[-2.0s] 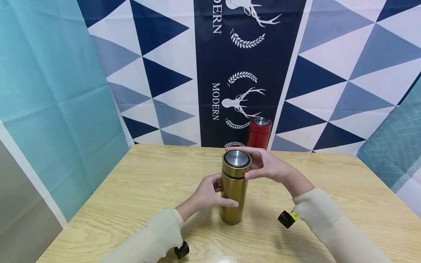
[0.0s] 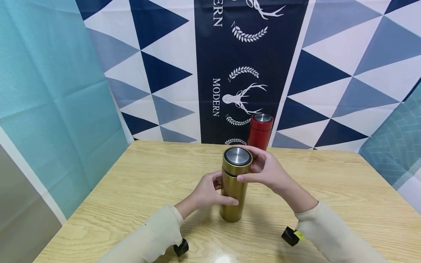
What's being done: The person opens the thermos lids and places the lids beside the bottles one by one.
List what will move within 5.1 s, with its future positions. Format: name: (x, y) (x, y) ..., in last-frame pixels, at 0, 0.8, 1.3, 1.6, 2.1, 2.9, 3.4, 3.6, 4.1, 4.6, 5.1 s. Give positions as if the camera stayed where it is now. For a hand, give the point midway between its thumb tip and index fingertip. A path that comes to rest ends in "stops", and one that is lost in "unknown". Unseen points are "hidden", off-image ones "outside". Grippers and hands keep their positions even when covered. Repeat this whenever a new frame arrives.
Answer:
gold thermos lid: (237, 161) (237, 161) (237, 162) (237, 161) (236, 160) (237, 157) (245, 150) (250, 146) (261, 144) (264, 149) (261, 160)
right hand: (242, 162) (242, 162) (246, 161) (244, 162) (244, 160) (244, 158) (251, 151) (259, 148) (271, 144) (273, 146) (269, 158)

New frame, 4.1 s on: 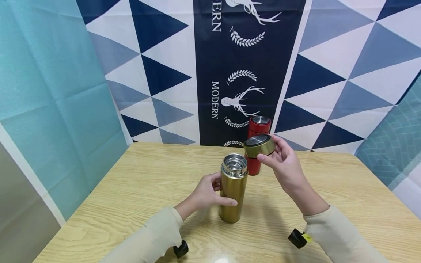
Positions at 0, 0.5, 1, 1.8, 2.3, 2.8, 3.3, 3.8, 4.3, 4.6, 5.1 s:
gold thermos bottle: (232, 191) (232, 192) (232, 191) (221, 184) (194, 170) (182, 168) stops
gold thermos lid: (259, 145) (262, 150) (259, 161) (270, 182) (285, 193) (288, 195) (282, 194) (283, 196) stops
left hand: (242, 189) (241, 188) (241, 189) (229, 182) (201, 168) (189, 166) (188, 165) (188, 166) (187, 167) (186, 170) (186, 170)
right hand: (268, 145) (271, 148) (266, 159) (274, 181) (287, 193) (290, 195) (284, 193) (285, 196) stops

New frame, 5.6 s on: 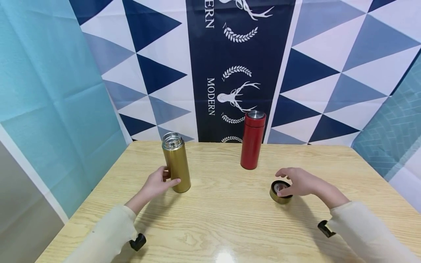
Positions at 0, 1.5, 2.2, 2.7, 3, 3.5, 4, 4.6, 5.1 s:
red thermos with lid: (252, 140) (252, 140) (252, 140) (252, 140) (252, 140) (251, 139) (252, 140) (251, 141) (249, 148)
left hand: (181, 174) (194, 194) (207, 196) (212, 197) (216, 195) (220, 194) (224, 186) (233, 166) (233, 158)
right hand: (284, 186) (280, 161) (274, 139) (271, 129) (269, 125) (265, 117) (261, 117) (261, 118) (259, 123)

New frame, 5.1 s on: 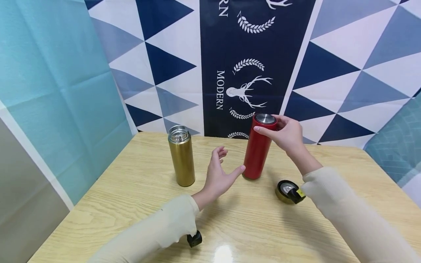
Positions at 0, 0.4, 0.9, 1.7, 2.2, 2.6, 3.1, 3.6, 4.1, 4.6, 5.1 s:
red thermos with lid: (258, 147) (251, 157) (246, 164) (241, 173) (238, 176) (235, 179) stops
left hand: (241, 156) (246, 154) (250, 160) (252, 170) (250, 174) (248, 177) (247, 176) (250, 178) stops
right hand: (270, 120) (265, 129) (258, 136) (252, 145) (248, 149) (245, 153) (244, 156) stops

